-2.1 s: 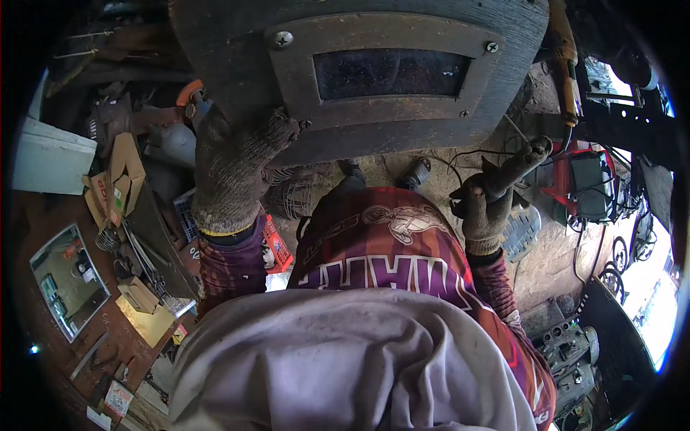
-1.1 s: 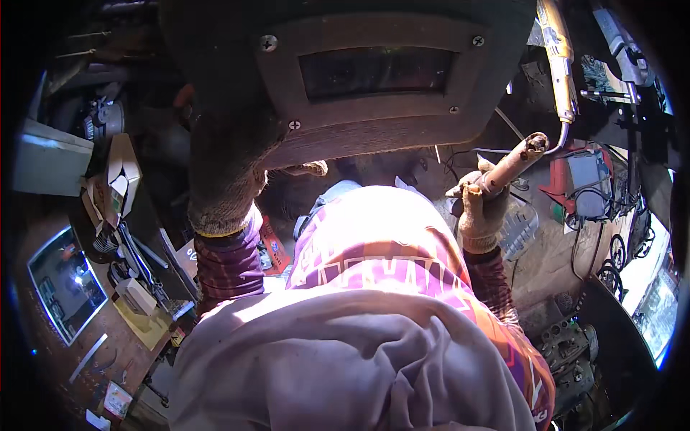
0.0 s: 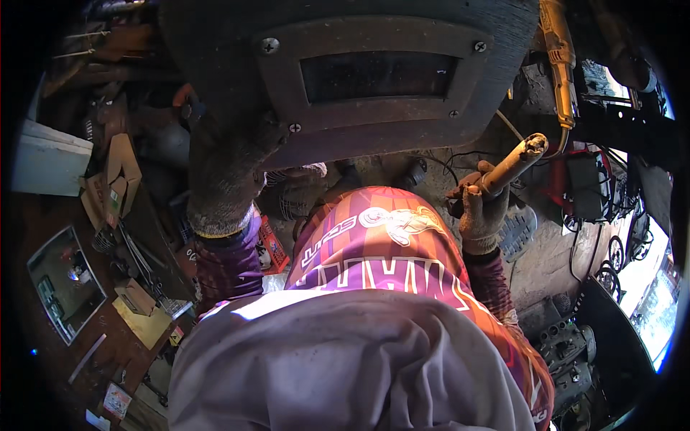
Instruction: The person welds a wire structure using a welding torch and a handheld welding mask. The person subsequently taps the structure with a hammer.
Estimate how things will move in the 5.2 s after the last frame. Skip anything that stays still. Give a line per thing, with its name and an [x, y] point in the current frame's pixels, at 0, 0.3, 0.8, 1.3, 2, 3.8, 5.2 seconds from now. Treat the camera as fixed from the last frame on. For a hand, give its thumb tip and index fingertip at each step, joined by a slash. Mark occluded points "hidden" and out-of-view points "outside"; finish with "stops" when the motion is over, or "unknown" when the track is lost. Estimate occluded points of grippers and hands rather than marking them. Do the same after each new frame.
handheld welding mask with dark window: [361, 59] [364, 59] [309, 42] [153, 58] [161, 55] [479, 174] [472, 159]
welding torch (electrode holder with rod): [511, 166] [510, 167] [522, 185] [517, 176] [498, 163] [548, 212] [546, 200]
domed metal wire basket: hidden hidden hidden [366, 22] [366, 22] outside outside
left hand: [276, 136]/[265, 106] [278, 132]/[261, 97] [205, 135]/[190, 110] [114, 159]/[131, 110] [127, 151]/[139, 104] outside outside
right hand: [471, 189]/[482, 162] [468, 187]/[480, 161] [482, 199]/[492, 169] [478, 196]/[486, 168] [460, 185]/[470, 164] [536, 206]/[527, 201] [533, 196]/[525, 186]

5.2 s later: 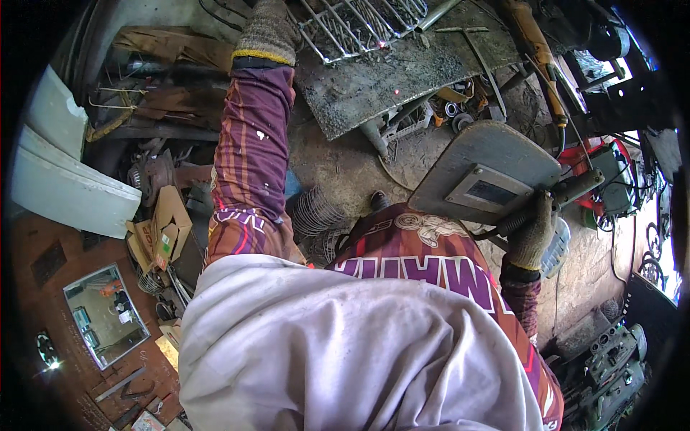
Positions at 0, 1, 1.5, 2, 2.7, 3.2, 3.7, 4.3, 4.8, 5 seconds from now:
handheld welding mask with dark window: [485, 178] [487, 178] [485, 179] [484, 182] [473, 182] [470, 180] [446, 174] [342, 176] [348, 174] [348, 174]
welding torch (electrode holder with rod): [558, 197] [558, 198] [559, 199] [560, 200] [554, 188] [553, 186] [544, 154] [527, 150] [523, 147] [523, 146]
domed metal wire basket: [359, 19] outside outside [336, 9] [340, 21] [347, 26] stops
left hand: [267, 7]/[281, 8] outside [246, 3]/outside [260, 18]/[277, 14] [268, 32]/[284, 27] [272, 59]/[297, 54] [407, 217]/[404, 189] [300, 231]/[290, 195] [304, 225]/[292, 188] [302, 222]/[292, 187]
right hand: [545, 196]/[537, 190] [547, 198]/[540, 193] [545, 199]/[540, 196] [543, 202]/[538, 198] [536, 192]/[532, 185] [534, 191]/[529, 186] [516, 169]/[511, 161] [488, 176]/[495, 159] [484, 172]/[492, 155] [483, 172]/[491, 154]

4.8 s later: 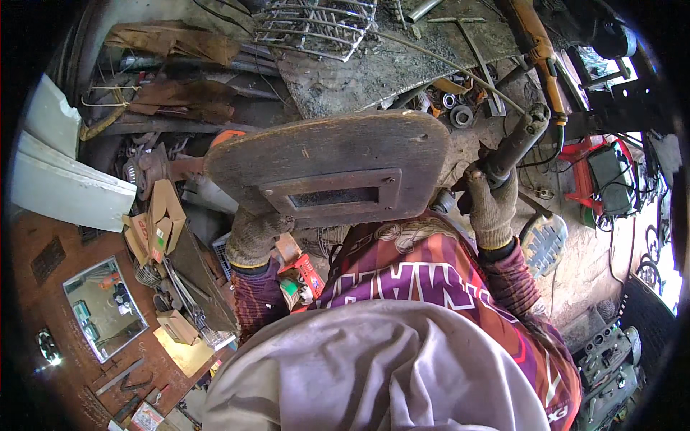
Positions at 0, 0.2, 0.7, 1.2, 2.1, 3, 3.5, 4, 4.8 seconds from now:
handheld welding mask with dark window: [329, 172] [329, 172] [341, 169] [346, 114] [352, 69] [356, 71] [357, 68] [240, 71] [198, 92]
welding torch (electrode holder with rod): [515, 145] [516, 144] [514, 142] [517, 138] [516, 141] [518, 141] [514, 140] [532, 148] [514, 147]
left hand: [284, 224]/[274, 187] [283, 221]/[274, 186] [289, 218]/[276, 181] [277, 206]/[267, 172] [298, 174]/[294, 157] [282, 176]/[274, 152] [260, 180]/[262, 157] [201, 168]/[205, 140] [166, 179]/[172, 141]
right hand: [472, 172]/[482, 152] [471, 171]/[481, 152] [469, 168]/[480, 150] [473, 168]/[483, 151] [472, 168]/[481, 149] [471, 168]/[481, 154] [466, 166]/[478, 154] [502, 161]/[499, 145] [473, 177]/[480, 158]

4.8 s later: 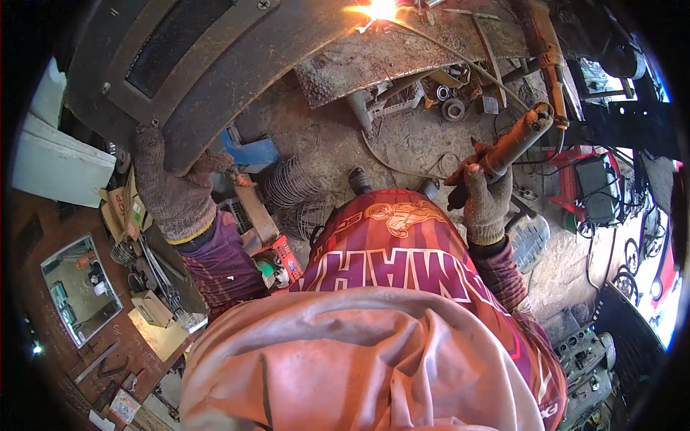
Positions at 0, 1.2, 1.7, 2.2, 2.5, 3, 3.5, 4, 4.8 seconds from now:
handheld welding mask with dark window: [189, 48] [410, 141] [316, 153] [198, 93] [295, 68] [360, 60] [360, 63] [361, 65] [355, 67]
welding torch (electrode holder with rod): [515, 141] [533, 153] [524, 157] [509, 141] [508, 140] [511, 145] [510, 150] [513, 147] [516, 147]
left hand: [143, 143]/[153, 102] [350, 189]/[356, 168] [258, 196]/[258, 161] [160, 197]/[170, 147] [211, 177]/[212, 133] [266, 173]/[277, 147] [272, 168]/[267, 149] [258, 170]/[250, 147] [259, 185]/[247, 156]
right hand: [472, 165]/[478, 148] [514, 160]/[503, 146] [489, 179]/[492, 164] [469, 169]/[475, 148] [465, 168]/[473, 149] [469, 167]/[478, 150] [467, 168]/[476, 156] [467, 166]/[477, 157] [471, 167]/[480, 144]

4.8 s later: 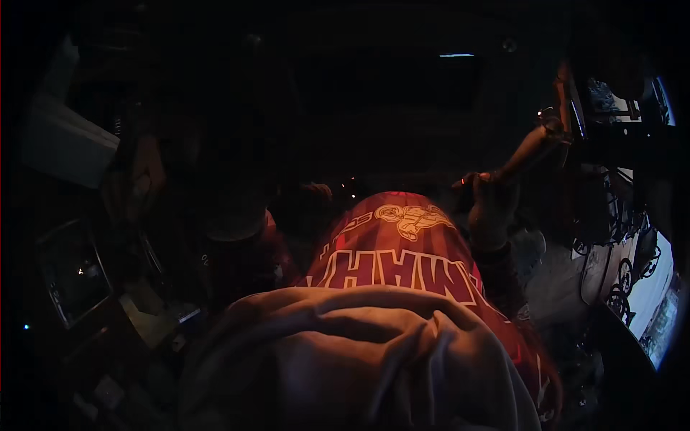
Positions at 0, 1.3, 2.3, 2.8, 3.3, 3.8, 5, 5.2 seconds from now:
handheld welding mask with dark window: [377, 67] [474, 176] [462, 173] [467, 175] [465, 170] [465, 173] [464, 182] [466, 182]
welding torch (electrode holder with rod): [522, 157] [548, 189] [553, 187] [555, 189] [555, 185] [553, 191] [553, 203] [555, 205]
domed metal wire basket: outside outside outside outside outside outside [395, 12] [404, 15]
left hand: [272, 173]/[263, 142] [431, 200]/[436, 188] outside outside outside outside outside [374, 11]/outside
right hand: [478, 173]/[487, 153] [538, 187]/[527, 180] [539, 185]/[530, 179] [544, 188]/[532, 178] [543, 184]/[532, 174] [543, 190]/[533, 177] [540, 201]/[531, 192] [542, 200]/[531, 195]

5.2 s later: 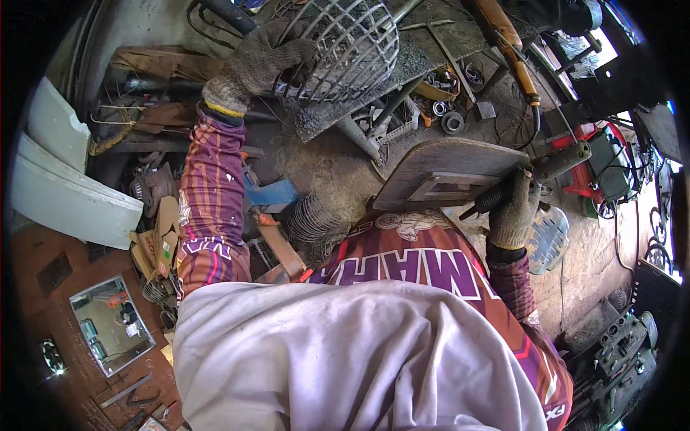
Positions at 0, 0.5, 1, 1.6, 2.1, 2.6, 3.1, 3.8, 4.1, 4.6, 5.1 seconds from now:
handheld welding mask with dark window: [450, 177] [447, 170] [449, 173] [449, 173] [448, 171] [449, 172] [450, 172] [447, 170] [449, 171] [451, 161] [444, 158]
welding torch (electrode holder with rod): [544, 170] [543, 167] [542, 174] [544, 173] [542, 170] [543, 173] [543, 175] [540, 172] [541, 176] [540, 165] [537, 152]
domed metal wire basket: [337, 46] [329, 44] [304, 38] [311, 51] [309, 52] [311, 50] [309, 49] [314, 49] [303, 75] [279, 111] [273, 113]
left hand: [310, 53]/[311, 38] [303, 32]/[297, 13] [237, 25]/[252, 30] [255, 55]/[272, 52] [251, 59]/[269, 57] [256, 54]/[274, 49] [261, 56]/[269, 53] [255, 14]/[251, 4] [245, 36]/[256, 32] [236, 99]/[197, 101] [217, 123]/[186, 109]
right hand: [529, 170]/[518, 169] [528, 167]/[519, 165] [525, 175]/[520, 169] [526, 175]/[522, 170] [527, 172]/[519, 166] [528, 175]/[521, 168] [527, 176]/[520, 167] [525, 172]/[518, 168] [527, 175]/[520, 171] [528, 168]/[519, 163] [523, 153]/[513, 152]

